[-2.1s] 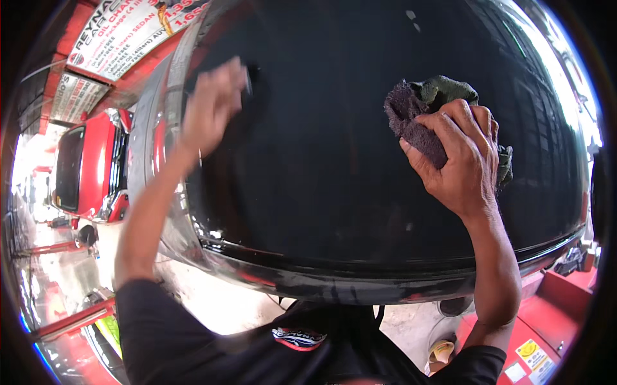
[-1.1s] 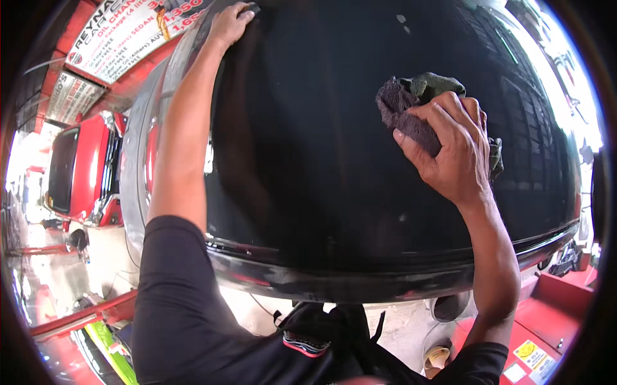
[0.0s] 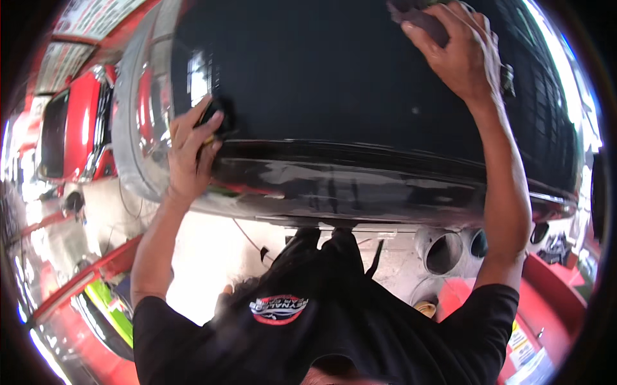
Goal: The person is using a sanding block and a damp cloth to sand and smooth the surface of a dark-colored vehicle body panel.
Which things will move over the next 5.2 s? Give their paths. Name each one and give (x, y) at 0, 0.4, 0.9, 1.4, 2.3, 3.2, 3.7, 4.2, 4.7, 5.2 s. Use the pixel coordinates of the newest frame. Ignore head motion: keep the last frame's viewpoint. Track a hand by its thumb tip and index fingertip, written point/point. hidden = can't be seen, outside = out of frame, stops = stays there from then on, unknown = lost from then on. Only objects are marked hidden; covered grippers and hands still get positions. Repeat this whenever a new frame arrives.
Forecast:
small sanding block with dark sandpaper: (210, 125) (356, 61) (492, 193) (451, 184) (492, 207) (228, 185) (201, 169) (209, 176) (274, 168) (416, 156)
bunched purple and green cloth: (429, 19) (501, 91) (540, 162) (554, 171) (556, 168) (557, 160) (557, 157) (554, 162) (555, 168) (556, 173)
left hand: (220, 137)/(227, 113) (344, 81)/(373, 61) (465, 200)/(492, 203) (431, 197)/(469, 197) (476, 215)/(498, 215) (254, 180)/(237, 171) (229, 160)/(217, 149) (228, 169)/(217, 153) (284, 177)/(293, 159) (402, 174)/(440, 167)
right hand: (416, 27)/(429, 14) (441, 44)/(457, 38) (527, 165)/(541, 165) (550, 168)/(558, 168) (548, 168)/(559, 165) (552, 158)/(563, 155) (551, 157)/(561, 155) (548, 162)/(559, 162) (549, 166)/(558, 164) (550, 171)/(560, 170)

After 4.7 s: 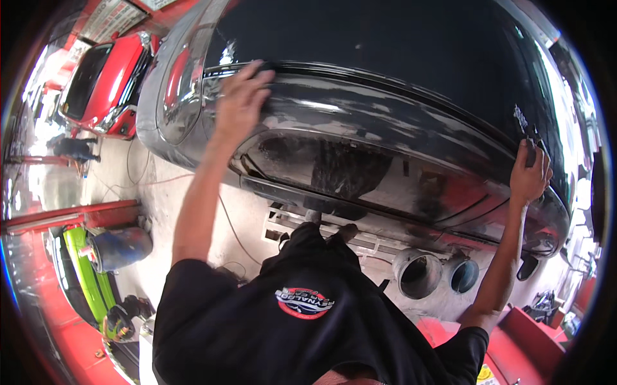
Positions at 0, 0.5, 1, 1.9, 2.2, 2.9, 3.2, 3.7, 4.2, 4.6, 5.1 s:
small sanding block with dark sandpaper: (258, 79) (362, 83) (520, 111) (550, 166) (509, 105) (563, 131) (556, 78) (548, 85) (550, 142) (527, 30) (555, 113)
bunched purple and green cloth: (530, 146) (531, 149) (530, 142) (557, 194) (563, 195) (571, 178) (571, 172) (568, 142) stops
left hand: (264, 90)/(272, 73) (353, 102)/(381, 91) (503, 113)/(521, 113) (544, 173)/(547, 173) (505, 118)/(515, 111) (558, 128)/(564, 130) (554, 84)/(553, 77) (546, 87)/(549, 85) (543, 136)/(556, 138) (528, 34)/(526, 26) (551, 110)/(558, 112)
right hand: (523, 143)/(535, 145) (523, 144)/(536, 148) (515, 136)/(526, 139) (554, 201)/(557, 191) (562, 193)/(568, 194) (567, 173)/(571, 172) (567, 170)/(571, 169) (565, 139)/(569, 138) stops

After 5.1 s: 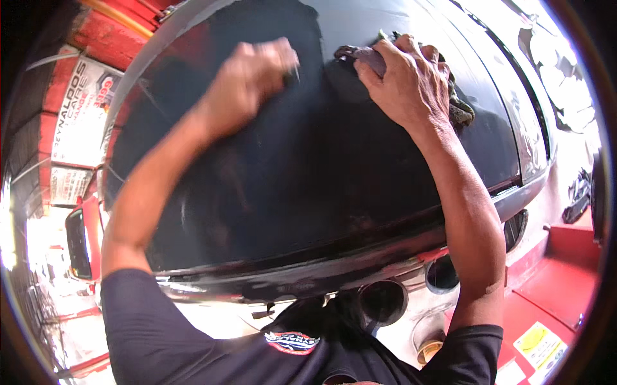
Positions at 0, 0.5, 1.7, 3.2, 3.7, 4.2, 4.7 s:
small sanding block with dark sandpaper: (290, 71) (314, 153) (187, 15) (176, 29) (225, 74) (277, 139) (192, 42)
bunched purple and green cloth: (380, 58) (384, 56) (367, 54) (374, 55) (387, 58) (393, 54) (372, 46)
left hand: (277, 81)/(294, 61) (285, 148)/(317, 132) (190, 17)/(185, 11) (181, 32)/(177, 25) (217, 89)/(226, 69) (262, 154)/(276, 133) (204, 47)/(204, 39)
right hand: (368, 65)/(381, 48) (367, 62)/(379, 45) (351, 60)/(369, 41) (358, 66)/(375, 49) (370, 66)/(387, 49) (376, 62)/(393, 49) (364, 54)/(386, 40)

